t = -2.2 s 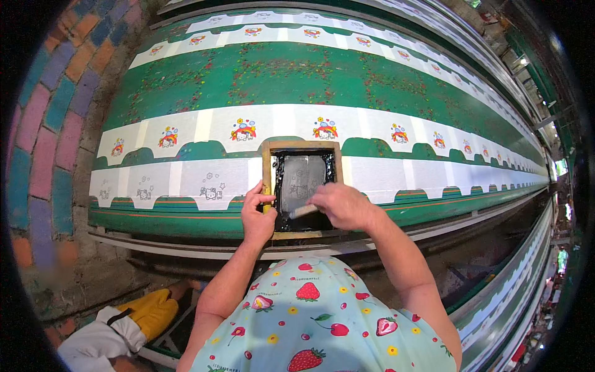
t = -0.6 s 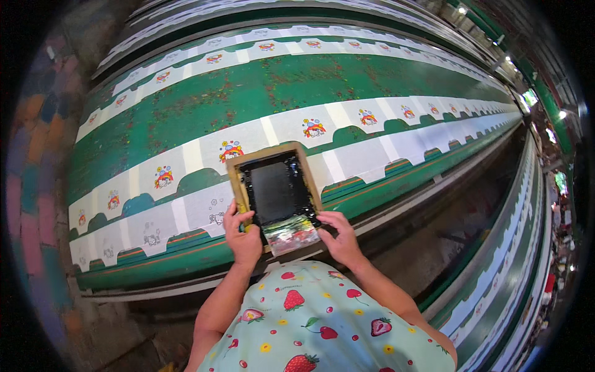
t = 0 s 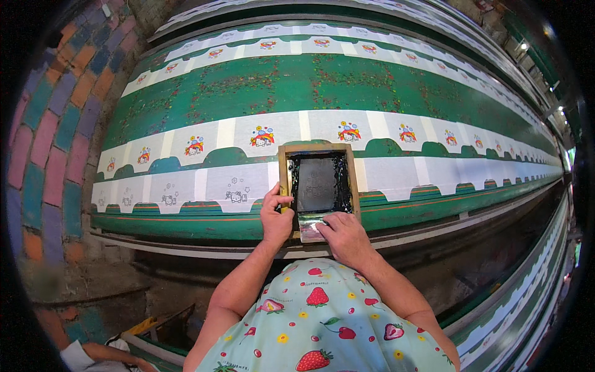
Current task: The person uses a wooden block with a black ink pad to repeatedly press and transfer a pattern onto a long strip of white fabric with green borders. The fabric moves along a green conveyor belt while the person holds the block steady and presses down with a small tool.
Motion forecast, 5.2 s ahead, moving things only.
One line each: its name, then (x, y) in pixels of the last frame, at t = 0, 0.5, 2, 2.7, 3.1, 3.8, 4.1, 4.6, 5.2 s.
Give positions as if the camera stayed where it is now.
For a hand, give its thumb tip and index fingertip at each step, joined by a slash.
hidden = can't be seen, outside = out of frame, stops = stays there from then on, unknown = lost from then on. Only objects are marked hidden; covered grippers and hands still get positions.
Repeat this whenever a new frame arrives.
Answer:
wooden screen-printing frame with black ink: (319, 188) (324, 189) (365, 181) (389, 185) (390, 186) (391, 186) (391, 184) (403, 179) (443, 179)
small paint-stained squeegee: (318, 228) (323, 175) (369, 224) (399, 218) (400, 202) (395, 190) (397, 216) (409, 220) (450, 211)
left hand: (288, 210)/(290, 200) (295, 209)/(297, 202) (334, 210)/(340, 199) (364, 207)/(369, 198) (365, 208)/(369, 199) (365, 203)/(369, 197) (366, 204)/(369, 195) (375, 206)/(381, 196) (421, 200)/(427, 192)
right hand: (326, 242)/(320, 226) (341, 177)/(329, 171) (395, 228)/(397, 215) (403, 235)/(402, 221) (413, 204)/(404, 198) (409, 198)/(400, 190) (407, 226)/(399, 216) (427, 224)/(429, 211) (461, 218)/(464, 207)

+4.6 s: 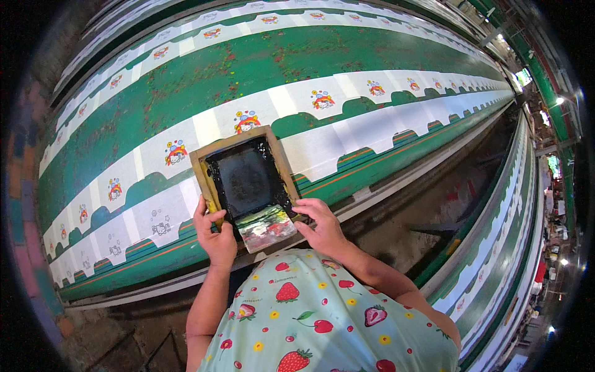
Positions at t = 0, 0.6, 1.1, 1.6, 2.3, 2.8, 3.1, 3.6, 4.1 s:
wooden screen-printing frame with black ink: (247, 182) (315, 158) (313, 159) (316, 162) (314, 161) (338, 146) (369, 136) (370, 137) (375, 138)
small paint-stained squeegee: (267, 229) (334, 197) (329, 191) (304, 130) (329, 195) (355, 187) (384, 172) (390, 167) (368, 117)
left hand: (225, 222)/(224, 212) (292, 193)/(294, 182) (291, 191)/(290, 181) (289, 190)/(285, 177) (293, 193)/(288, 176) (315, 183)/(317, 169) (349, 168)/(351, 157) (353, 165)/(354, 154) (357, 160)/(355, 149)
right hand: (297, 226)/(295, 209) (357, 199)/(356, 185) (343, 195)/(332, 190) (317, 131)/(307, 129) (341, 205)/(329, 197) (379, 181)/(377, 169) (403, 170)/(402, 158) (397, 174)/(390, 166) (381, 116)/(371, 115)

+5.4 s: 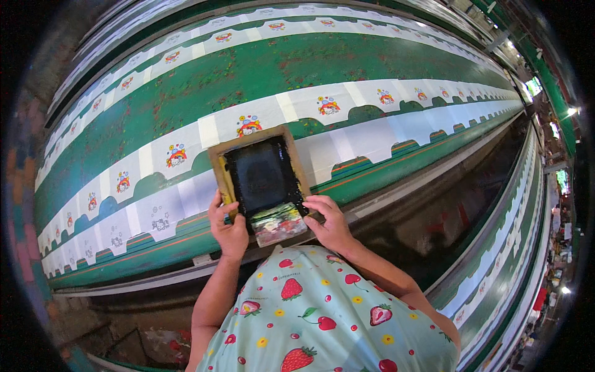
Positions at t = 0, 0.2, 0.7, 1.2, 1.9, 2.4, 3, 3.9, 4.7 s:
wooden screen-printing frame with black ink: (261, 179) (295, 168) (307, 168) (310, 168) (310, 165) (311, 165) (373, 144) (369, 149) (370, 149)
small paint-stained squeegee: (278, 224) (312, 210) (322, 206) (308, 156) (320, 194) (327, 204) (388, 177) (378, 150) (380, 164)
left hand: (237, 216)/(235, 205) (270, 203)/(270, 192) (283, 196)/(282, 187) (286, 192)/(282, 180) (287, 194)/(282, 181) (285, 198)/(285, 184) (351, 173)/(354, 163) (350, 173)/(350, 164) (349, 172)/(349, 160)
right hand: (306, 220)/(306, 204) (337, 207)/(337, 192) (332, 219)/(323, 205) (324, 152)/(312, 151) (333, 198)/(320, 191) (352, 202)/(353, 187) (405, 182)/(405, 170) (390, 149)/(381, 146) (392, 170)/(384, 163)

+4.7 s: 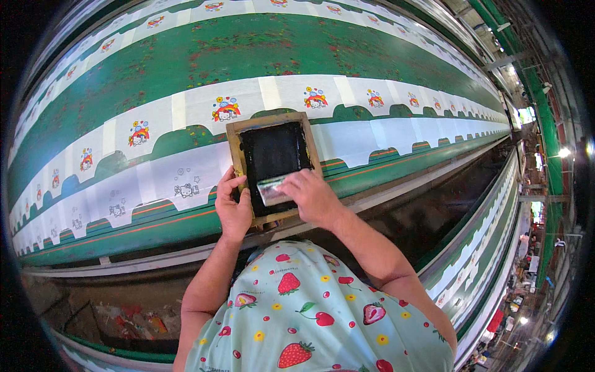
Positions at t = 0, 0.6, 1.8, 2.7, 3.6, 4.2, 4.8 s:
wooden screen-printing frame with black ink: (276, 166) (286, 158) (349, 149) (350, 148) (392, 138) (393, 140) (396, 144)
small paint-stained squeegee: (279, 189) (298, 205) (359, 162) (362, 180) (399, 172) (408, 169) (400, 136)
left hand: (246, 191)/(243, 177) (254, 192)/(257, 181) (323, 170)/(325, 160) (328, 173)/(328, 158) (369, 163)/(376, 152) (376, 162)/(382, 152) (376, 160)/(379, 150)
right hand: (295, 198)/(283, 189) (324, 206)/(327, 191) (372, 160)/(364, 156) (371, 187)/(363, 179) (413, 177)/(415, 166) (412, 179)/(408, 170) (409, 138)/(404, 134)

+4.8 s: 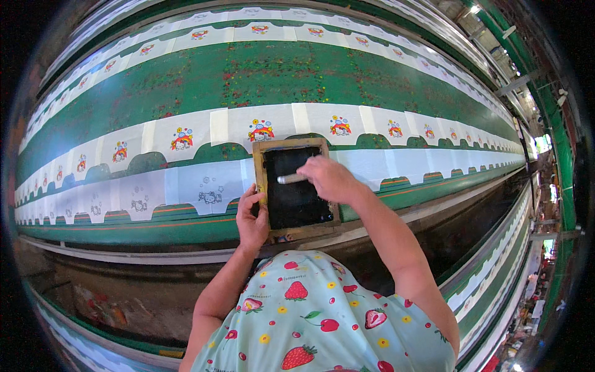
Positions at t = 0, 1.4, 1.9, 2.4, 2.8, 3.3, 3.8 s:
wooden screen-printing frame with black ink: (296, 188) (328, 179) (360, 175) (361, 176) (362, 177) (363, 175) (371, 170)
small paint-stained squeegee: (296, 178) (334, 222) (373, 209) (373, 192) (364, 156) (372, 207) (377, 208)
left hand: (263, 206)/(263, 194) (292, 208)/(297, 197) (334, 197)/(339, 188) (336, 193)/(338, 184) (335, 192)/(337, 181) (338, 195)/(340, 182) (344, 196)/(351, 185)
right hand: (312, 180)/(303, 175) (355, 225)/(359, 211) (378, 225)/(378, 212) (385, 190)/(376, 186) (378, 159)/(368, 153) (381, 216)/(373, 206) (397, 208)/(400, 196)

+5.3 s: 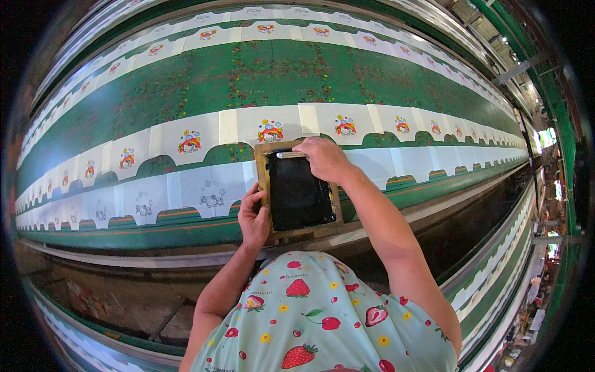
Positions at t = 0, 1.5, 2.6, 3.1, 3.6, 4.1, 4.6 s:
wooden screen-printing frame with black ink: (297, 188) (355, 173) (368, 174) (369, 175) (369, 173) (389, 169) (414, 168)
small paint-stained squeegee: (295, 154) (361, 212) (372, 168) (372, 178) (377, 209) (393, 205) (422, 197)
left hand: (266, 207)/(265, 194) (325, 198)/(331, 187) (343, 191)/(343, 181) (343, 191)/(343, 179) (343, 196)/(346, 180) (364, 193)/(372, 182) (391, 187)/(396, 178)
right hand: (309, 159)/(298, 153) (381, 214)/(384, 201) (386, 170)/(375, 167) (385, 183)/(373, 177) (383, 222)/(379, 209) (411, 207)/(413, 195) (431, 206)/(434, 196)

